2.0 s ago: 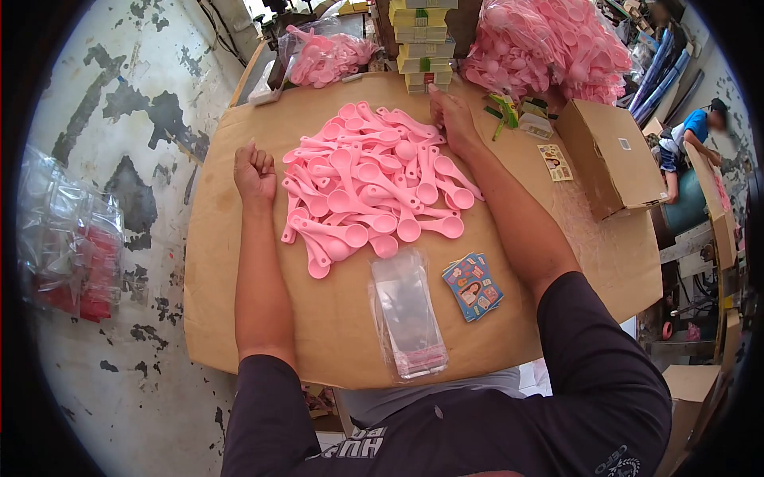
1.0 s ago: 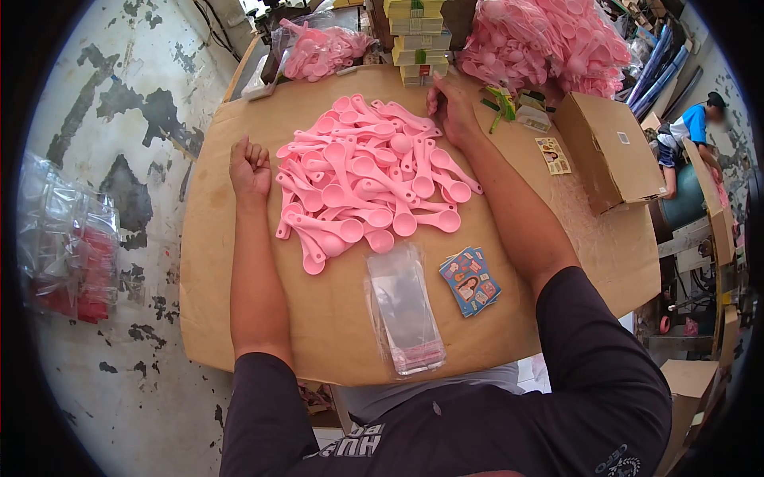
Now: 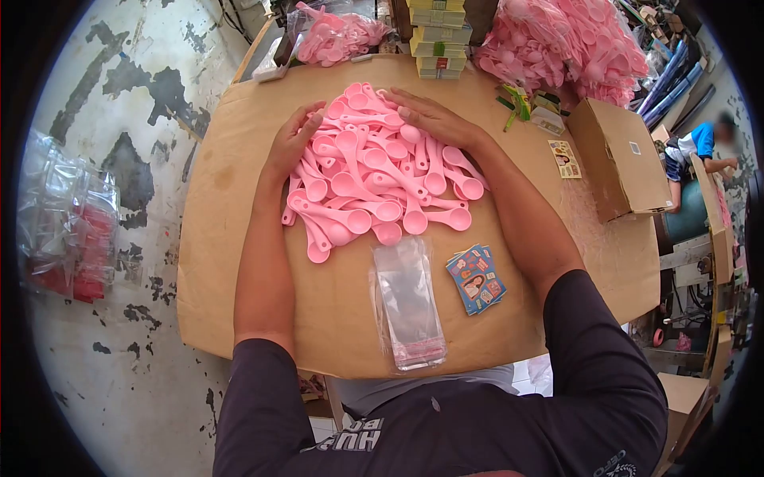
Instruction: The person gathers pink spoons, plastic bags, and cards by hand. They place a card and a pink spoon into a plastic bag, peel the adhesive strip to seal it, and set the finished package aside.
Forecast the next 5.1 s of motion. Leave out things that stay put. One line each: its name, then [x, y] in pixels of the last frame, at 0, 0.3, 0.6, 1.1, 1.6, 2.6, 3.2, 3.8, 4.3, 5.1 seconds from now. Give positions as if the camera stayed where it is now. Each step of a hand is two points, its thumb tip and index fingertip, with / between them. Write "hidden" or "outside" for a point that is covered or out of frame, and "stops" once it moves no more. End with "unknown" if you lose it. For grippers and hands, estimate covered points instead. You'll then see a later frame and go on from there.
left hand: [317, 109]/[325, 103] [300, 100]/[309, 91] [265, 99]/[286, 92] [265, 100]/[285, 96] unknown
right hand: [400, 109]/[387, 91] [399, 101]/[389, 83] [428, 71]/[410, 72] [425, 78]/[409, 81] [425, 79]/[410, 83] [429, 78]/[411, 83] stops

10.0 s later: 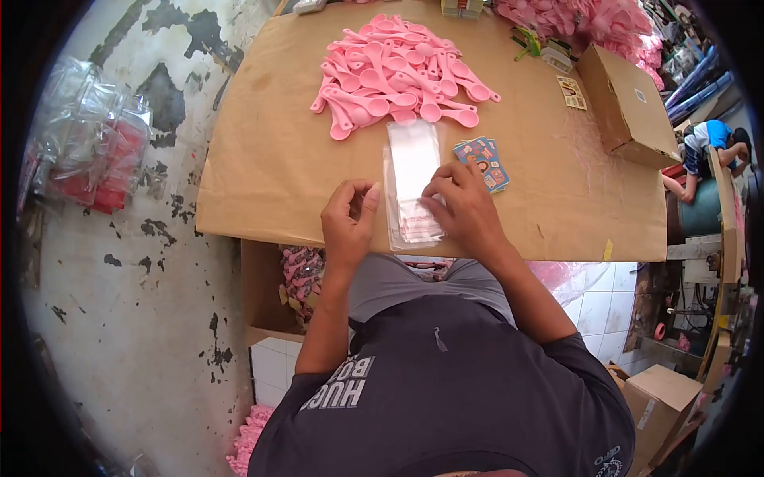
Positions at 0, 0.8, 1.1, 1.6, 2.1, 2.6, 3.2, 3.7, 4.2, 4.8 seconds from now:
clear plastic bag: [417, 180] [412, 192] [408, 184] [415, 191] [435, 189] [433, 196] [442, 198] [366, 186] [350, 209] [333, 168]
blue printed card: [482, 162] [485, 163] [515, 155] [445, 200] [437, 183] [437, 206] [438, 192] [368, 186] [345, 207] [328, 167]
pink plastic spoon: [475, 81] [475, 81] [475, 81] [475, 81] [475, 81] [475, 81] [475, 81] [475, 81] [478, 80] [449, 200]
left hand: [374, 185]/[374, 186] [423, 184]/[422, 166] [409, 170]/[411, 154] [419, 171]/[418, 150] [454, 180]/[451, 153] [428, 178]/[404, 126] [447, 172]/[455, 139] [350, 151]/[368, 139] [317, 179]/[335, 161] [289, 148]/[310, 124]
right hand: [427, 200]/[431, 188] [497, 165]/[512, 167] [522, 161]/[523, 160] [464, 205]/[458, 203] [475, 196]/[476, 190] [455, 210]/[454, 208] [458, 207]/[470, 211] [457, 203]/[456, 195] [485, 83]/[487, 74] [471, 204]/[467, 197]

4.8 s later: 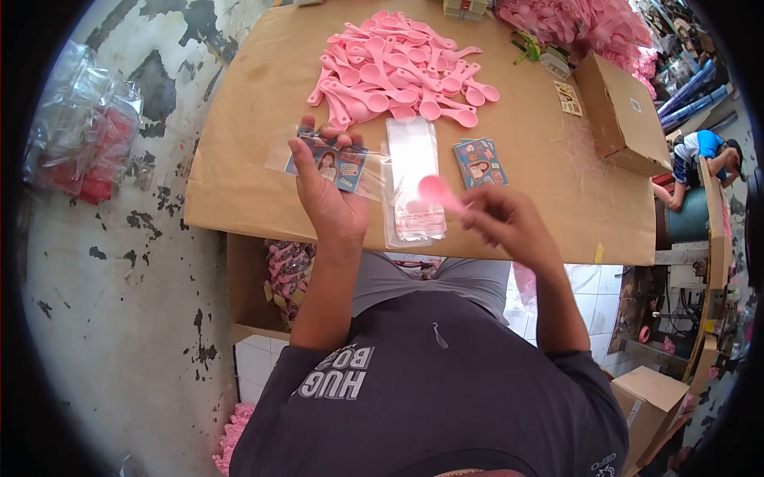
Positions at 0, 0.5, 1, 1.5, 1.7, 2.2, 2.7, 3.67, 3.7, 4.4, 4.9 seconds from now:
clear plastic bag: [331, 162] [405, 194] [416, 198] [437, 213] [473, 228] [451, 205] [465, 218] [458, 217] [459, 217] [468, 224] [466, 220]
blue printed card: [327, 161] [394, 186] [415, 192] [431, 201] [448, 208] [450, 217] [462, 228] [456, 218] [457, 218] [467, 225] [466, 221]
pink plastic spoon: [449, 199] [405, 187] [411, 178] [428, 187] [444, 198] hidden hidden hidden hidden hidden hidden
left hand: [290, 139]/[312, 115] [359, 151]/[391, 131] [401, 153]/[425, 141] [421, 153]/[456, 147] [418, 158]/[454, 153] [456, 189]/[458, 165] [470, 215]/[468, 160] [460, 194]/[462, 180] [460, 195]/[462, 180] [440, 200]/[448, 192] [453, 207]/[455, 188]
right hand: [471, 203]/[467, 196] [444, 218]/[450, 195] [444, 222]/[461, 190] [469, 206]/[452, 190] [466, 214]/[458, 194] [465, 201]/[480, 157] [487, 178]/[494, 159] [494, 193]/[485, 186] [492, 195]/[483, 187] [499, 194]/[487, 193] [483, 208]/[488, 192]

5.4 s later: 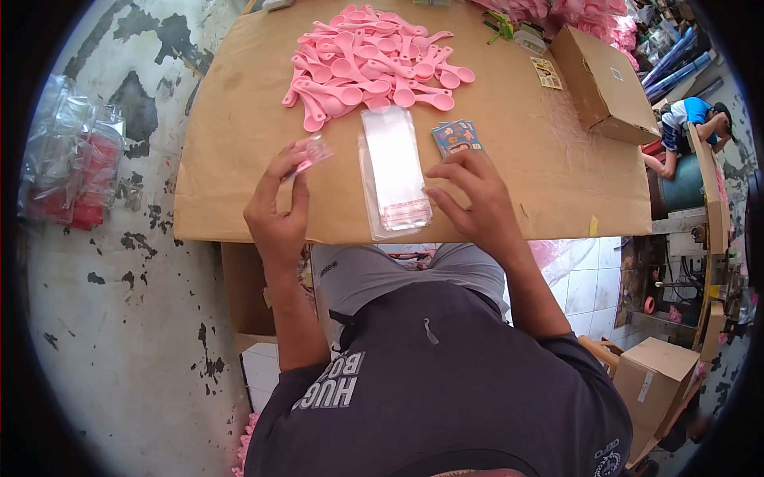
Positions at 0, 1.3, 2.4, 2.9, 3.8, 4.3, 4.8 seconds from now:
clear plastic bag: [309, 154] [272, 170] stops
blue printed card: [307, 156] [274, 172] stops
pink plastic spoon: [309, 150] [269, 167] stops
clear plastic bag: [396, 168] [385, 184] [416, 171] [437, 165] [434, 163] [351, 148] [345, 154]
blue printed card: [458, 142] [462, 147] [432, 184] [423, 167] [419, 169] [354, 162] [342, 170]
left hand: [302, 176]/[308, 153] [388, 175]/[390, 158] [402, 157]/[400, 136] [427, 165]/[426, 143] [429, 155]/[425, 117] [343, 134]/[351, 125] [323, 140]/[331, 121]
right hand: [433, 188]/[438, 169] [476, 151]/[492, 151] [455, 192]/[450, 184] [456, 177]/[457, 170] [441, 189]/[456, 188] [448, 177]/[446, 165] [449, 52]/[440, 41]

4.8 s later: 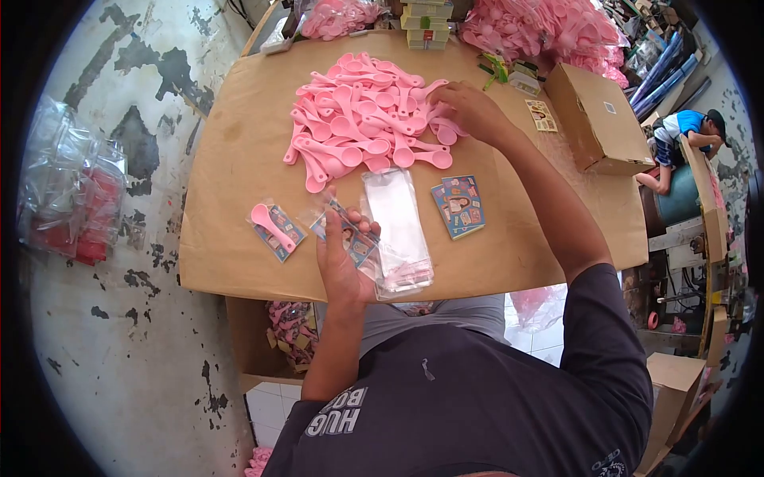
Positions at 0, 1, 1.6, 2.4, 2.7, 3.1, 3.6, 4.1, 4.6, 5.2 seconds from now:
clear plastic bag: [351, 241] [332, 201] [399, 219] [414, 225] [412, 232] [426, 248] [457, 233] [444, 263] [459, 265] [433, 266]
blue printed card: [345, 235] [329, 199] [387, 213] [417, 228] [413, 226] [418, 237] [457, 245] [442, 279] [459, 277] [434, 265]
pink plastic spoon: [439, 116] [462, 188] [409, 224] [408, 214] [408, 217] [409, 225] hidden hidden hidden hidden
left hand: [327, 210]/[333, 187] [294, 186]/[308, 154] [345, 194]/[380, 175] [412, 200]/[428, 181] [411, 197]/[425, 181] [402, 202]/[437, 189] [436, 231]/[447, 198] [447, 255]/[433, 204] [461, 264]/[454, 208] [435, 243]/[436, 225]
right hand: [446, 105]/[437, 94] [495, 193]/[495, 188] [455, 243]/[455, 225] [435, 251]/[465, 218] [450, 262]/[463, 247] [466, 246]/[457, 230] [465, 242]/[471, 206] [469, 226]/[473, 208] [486, 210]/[490, 199] [604, 161]/[607, 141]

